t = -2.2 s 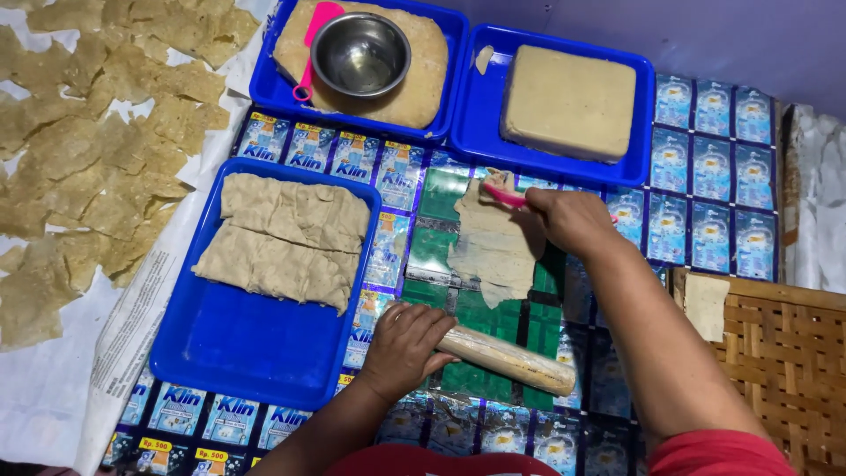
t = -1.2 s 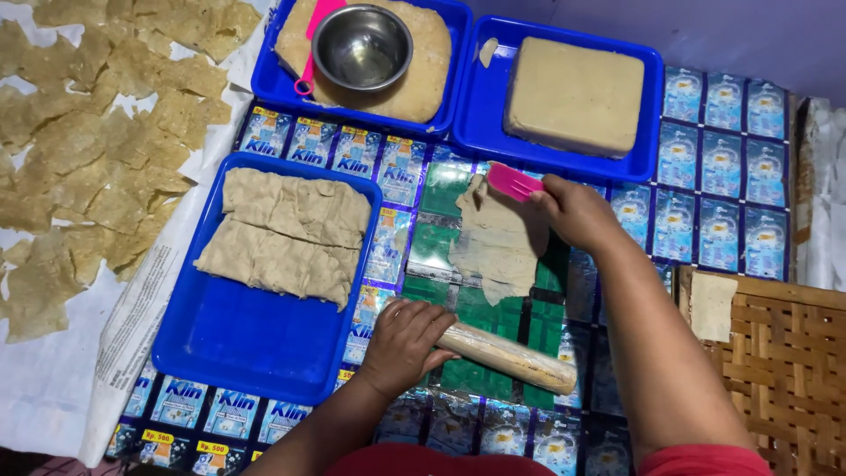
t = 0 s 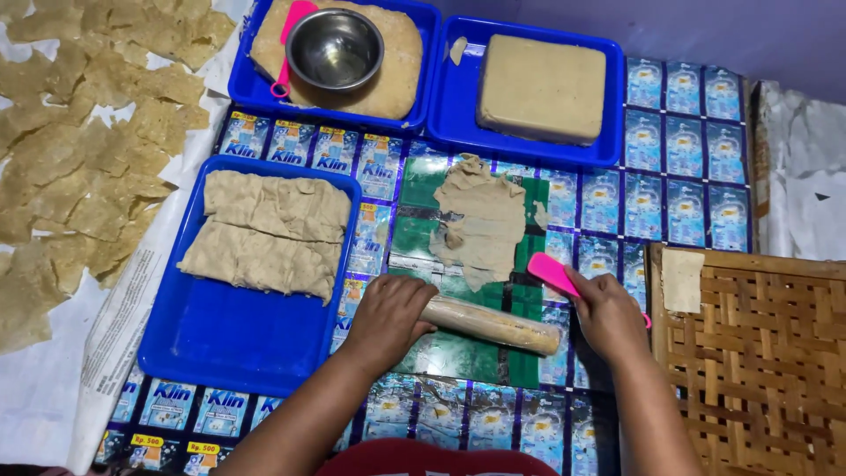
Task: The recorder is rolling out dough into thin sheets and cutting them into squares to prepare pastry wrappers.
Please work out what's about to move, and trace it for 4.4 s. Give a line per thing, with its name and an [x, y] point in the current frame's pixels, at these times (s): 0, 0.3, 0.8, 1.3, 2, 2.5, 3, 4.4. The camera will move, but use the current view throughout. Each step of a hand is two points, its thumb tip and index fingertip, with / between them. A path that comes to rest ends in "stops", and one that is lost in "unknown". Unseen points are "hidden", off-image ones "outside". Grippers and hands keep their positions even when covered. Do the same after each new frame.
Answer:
plastic-wrapped wooden rolling pin: [473, 319] [478, 239] [468, 224] [468, 257] [469, 224] [455, 266] [452, 235] [483, 256]
pink spatula: [579, 287] [594, 308] stops
ragged sheet of dough: [480, 222] [482, 210] [474, 207] [479, 216] [473, 211] [470, 223] [458, 214] [475, 219]
left hand: [433, 327]/[437, 288] [452, 257]/[458, 214] [439, 200]/[430, 173] [437, 265]/[431, 228] [438, 195]/[433, 164] [418, 281]/[415, 245] [423, 222]/[413, 193] [455, 248]/[450, 214]
right hand: [577, 301]/[567, 277] [523, 225]/[531, 205] [497, 203]/[511, 177] [495, 274]/[520, 232] [497, 207]/[515, 176] [488, 290]/[502, 251] [481, 238]/[508, 201] [512, 273]/[525, 232]

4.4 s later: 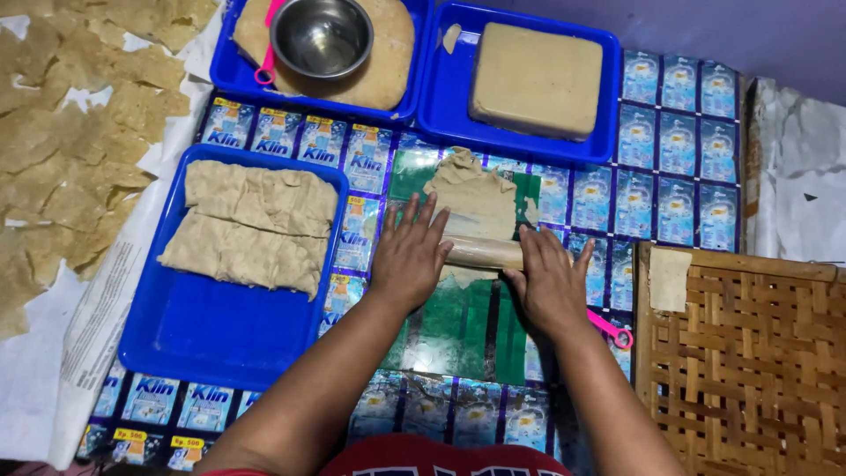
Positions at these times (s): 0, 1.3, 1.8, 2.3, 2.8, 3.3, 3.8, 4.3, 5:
plastic-wrapped wooden rolling pin: [478, 253] [397, 186] [379, 208] [378, 202] stops
pink spatula: [596, 320] [549, 307] [491, 336] [490, 286] [512, 244] [555, 279] [518, 276] [478, 270] [434, 332]
left hand: [451, 244]/[446, 209] [390, 259]/[386, 225] [377, 279]/[388, 258] stops
right hand: [507, 270]/[522, 229] [548, 318]/[556, 289] [494, 324]/[504, 329] [495, 282]/[505, 289] [523, 252]/[527, 239] [554, 270]/[554, 271] [531, 270]/[529, 265] [489, 266]/[487, 260] [447, 321]/[461, 316]

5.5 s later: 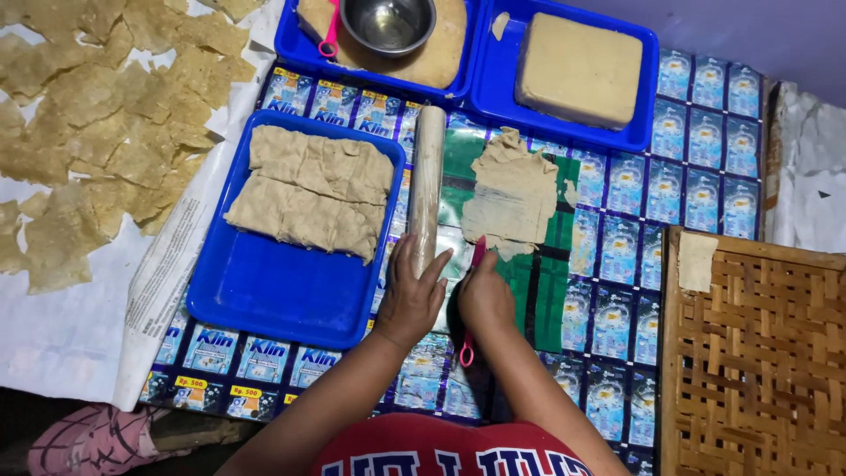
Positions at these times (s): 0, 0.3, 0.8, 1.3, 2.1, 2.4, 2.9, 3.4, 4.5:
pink spatula: [475, 274] [472, 261] [475, 236] [523, 208] [552, 254] [597, 230] [598, 210] [575, 207] [544, 167]
ragged sheet of dough: [512, 193] [512, 193] [512, 193] [503, 178] [514, 187] [514, 187] [514, 187] [514, 187] [504, 172]
right hand: [475, 273]/[485, 268] [473, 257]/[483, 253] [478, 228]/[490, 224] [509, 189]/[518, 195] [555, 267]/[543, 254] [599, 238]/[601, 236] [601, 212]/[603, 216] [575, 211]/[579, 212] [540, 170]/[548, 171]

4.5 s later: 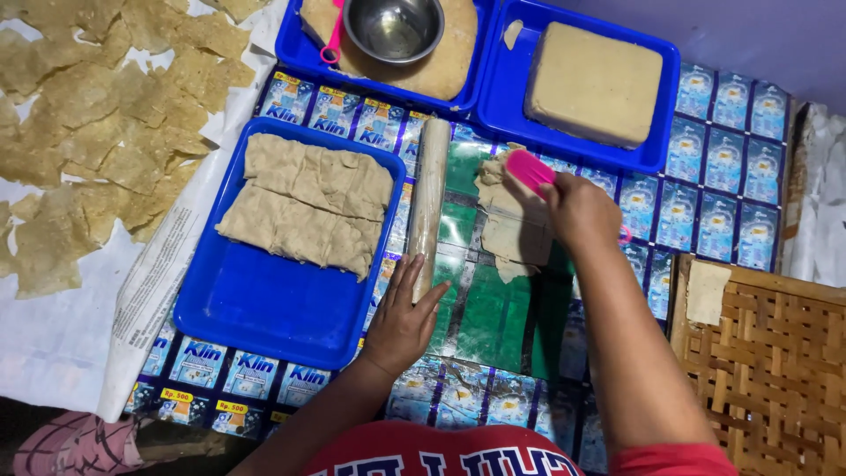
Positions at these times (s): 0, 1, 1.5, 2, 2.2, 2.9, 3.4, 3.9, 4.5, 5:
pink spatula: [549, 186] [557, 185] [588, 305] [595, 225] [589, 200] [528, 240] [596, 238] [547, 269] [546, 281] [573, 277]
thin square of dough: [516, 238] [516, 238] [516, 238] [516, 238] [516, 238] [516, 238] [516, 238] [529, 240] [506, 243] [557, 278]
left hand: [434, 302]/[449, 282] [435, 304]/[449, 285] [436, 302]/[450, 282] [433, 303]/[447, 280] [442, 303]/[440, 273] [472, 271]/[485, 244] [487, 273]/[489, 250] [512, 231]/[519, 230] [502, 233]/[500, 228] [557, 261]/[561, 258]
right hand: [544, 190]/[553, 191] [567, 211]/[560, 188] [589, 324]/[573, 298] [606, 228]/[587, 223] [598, 200]/[597, 203] [535, 245]/[537, 242] [592, 244]/[594, 255] [544, 269]/[543, 279] [539, 307]/[558, 278] [604, 288]/[571, 273]

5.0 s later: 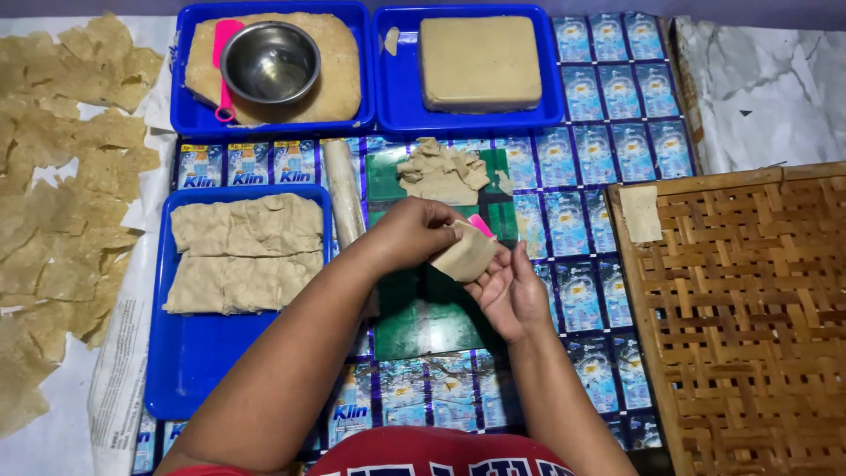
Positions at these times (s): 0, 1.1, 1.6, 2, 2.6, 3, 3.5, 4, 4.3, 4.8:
pink spatula: [481, 227] [481, 227] [481, 227] [481, 227] [481, 227] [481, 227] [507, 258] [449, 195] [438, 210] [386, 187]
ragged sheet of dough: [443, 172] [443, 172] [443, 172] [443, 172] [443, 172] [443, 172] [443, 172] [419, 174] [417, 172] [425, 174]
thin square of dough: [465, 253] [699, 224] [695, 223] [692, 224] [675, 217] stops
left hand: [457, 237]/[465, 232] [697, 194]/[699, 195] [698, 191]/[696, 189] [695, 188]/[693, 191] [618, 244]/[629, 230] [412, 289]/[413, 260] [377, 299]/[376, 272] [365, 301]/[364, 275] stops
right hand: [523, 247]/[490, 243] [706, 253]/[719, 245] [701, 255]/[713, 244] [739, 260]/[733, 251] [735, 252]/[740, 250] [524, 283]/[532, 271] [503, 261]/[503, 257] [466, 225]/[455, 194] [450, 234]/[446, 201] [397, 217]/[398, 181]

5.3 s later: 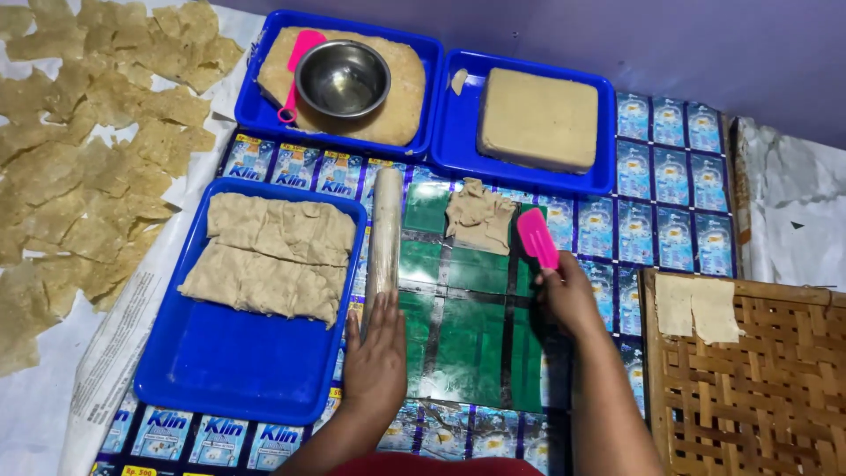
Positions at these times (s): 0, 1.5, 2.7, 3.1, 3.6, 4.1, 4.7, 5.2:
plastic-wrapped wooden rolling pin: [383, 249] [383, 249] [503, 230] [501, 232] [501, 234] [504, 247] [506, 243] [503, 236]
pink spatula: [545, 258] [516, 249] [606, 353] stops
ragged sheet of dough: [480, 217] [482, 233] [505, 250] [496, 247] [498, 247] [499, 227] [496, 254] [496, 245]
left hand: [395, 351]/[398, 309] [463, 235]/[472, 221] [477, 246]/[478, 205] [469, 201]/[453, 201] [459, 207]/[453, 203] [461, 218]/[447, 219] [461, 208]/[450, 209] [453, 186]/[452, 153]
right hand: [548, 270]/[546, 256] [536, 273]/[510, 242] [542, 254]/[554, 218] [544, 217]/[556, 229] [547, 221]/[555, 234] [557, 227]/[568, 242] [556, 223]/[569, 236] [557, 189]/[571, 165]

